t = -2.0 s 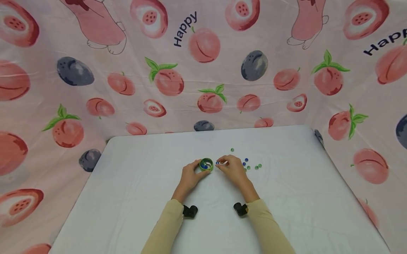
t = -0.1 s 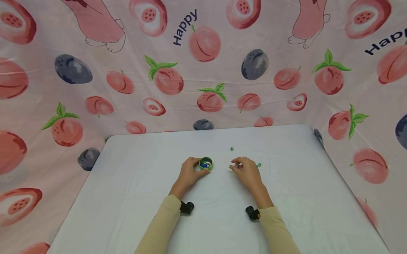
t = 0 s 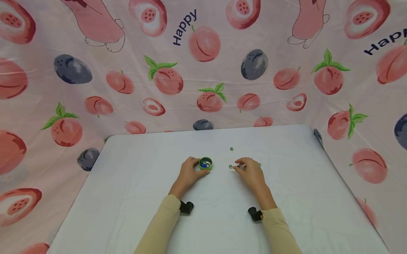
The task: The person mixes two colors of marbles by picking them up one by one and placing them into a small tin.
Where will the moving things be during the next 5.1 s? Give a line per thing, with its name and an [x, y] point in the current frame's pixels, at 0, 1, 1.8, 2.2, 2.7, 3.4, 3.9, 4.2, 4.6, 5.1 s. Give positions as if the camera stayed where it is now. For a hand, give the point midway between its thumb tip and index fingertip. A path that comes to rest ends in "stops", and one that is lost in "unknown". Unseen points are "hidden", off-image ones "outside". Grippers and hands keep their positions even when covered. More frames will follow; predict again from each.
green glass marble: hidden [244, 169] [243, 169] [240, 167] [230, 164] [214, 163] [210, 163] [209, 163] hidden hidden
right hand: [226, 165] [236, 169] [235, 169] [233, 166] [223, 165] [207, 164] [203, 163] [203, 163] [203, 164] [211, 164]

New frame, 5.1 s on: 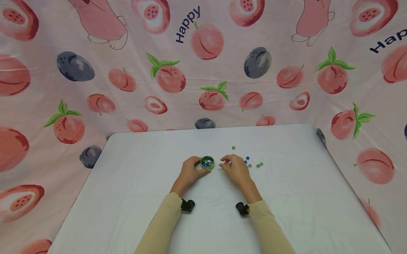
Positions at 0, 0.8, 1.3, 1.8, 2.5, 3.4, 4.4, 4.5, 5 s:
green glass marble: [232, 165] [232, 165] [233, 165] [233, 165] [231, 164] [220, 162] [210, 162] hidden hidden
right hand: [213, 163] [225, 166] [225, 165] [224, 165] [223, 164] [212, 163] [204, 163] [204, 163] [210, 162]

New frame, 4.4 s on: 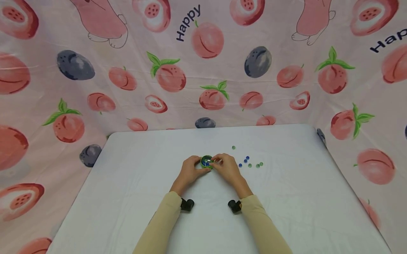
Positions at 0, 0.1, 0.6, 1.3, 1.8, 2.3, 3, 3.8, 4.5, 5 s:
blue glass marble: [240, 165] [240, 165] [240, 165] [240, 165] [240, 165] [241, 165] [240, 165] [234, 163] [219, 163] [211, 163]
right hand: [204, 162] [204, 162] [210, 162] [227, 163] [233, 165] [233, 166] [232, 166] [226, 163] [211, 164] [205, 163]

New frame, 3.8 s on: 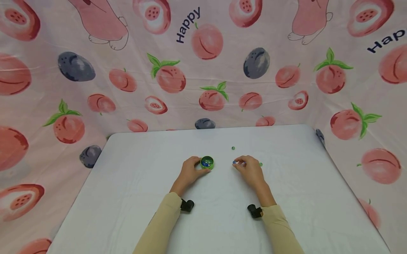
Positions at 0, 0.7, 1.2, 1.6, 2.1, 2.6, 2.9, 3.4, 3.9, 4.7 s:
blue glass marble: [234, 163] [219, 163] [212, 163] hidden hidden hidden hidden hidden hidden hidden
right hand: [226, 163] [211, 164] [205, 163] [203, 163] [210, 162] [221, 163] [228, 164] [238, 163] [241, 165] [241, 165]

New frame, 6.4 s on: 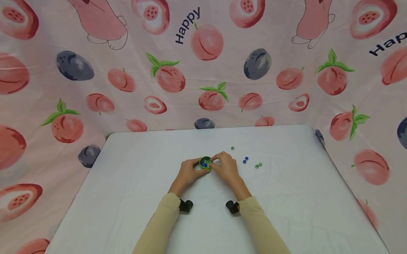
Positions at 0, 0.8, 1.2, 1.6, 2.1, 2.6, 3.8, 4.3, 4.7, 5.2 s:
green glass marble: [257, 166] [257, 166] [257, 166] [257, 166] [257, 166] [257, 166] [245, 162] [228, 161] [215, 162] [210, 163]
right hand: [202, 162] [210, 163] [223, 163] [238, 164] [248, 165] [250, 167] [239, 163] [221, 161] [207, 163] [203, 162]

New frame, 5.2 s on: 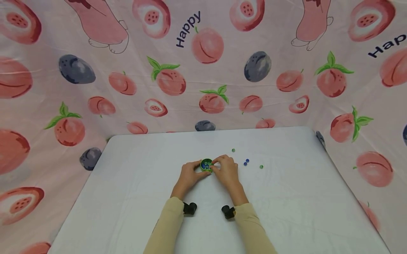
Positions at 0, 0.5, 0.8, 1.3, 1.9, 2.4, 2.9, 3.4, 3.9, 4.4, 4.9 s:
green glass marble: [261, 167] [261, 167] [261, 167] [261, 167] [261, 167] [261, 167] [261, 167] [260, 165] [250, 163] [235, 162] [216, 164]
right hand: [204, 164] [205, 165] [211, 165] [229, 163] [249, 162] [254, 165] [255, 168] [254, 166] [244, 163] [228, 162] [210, 164]

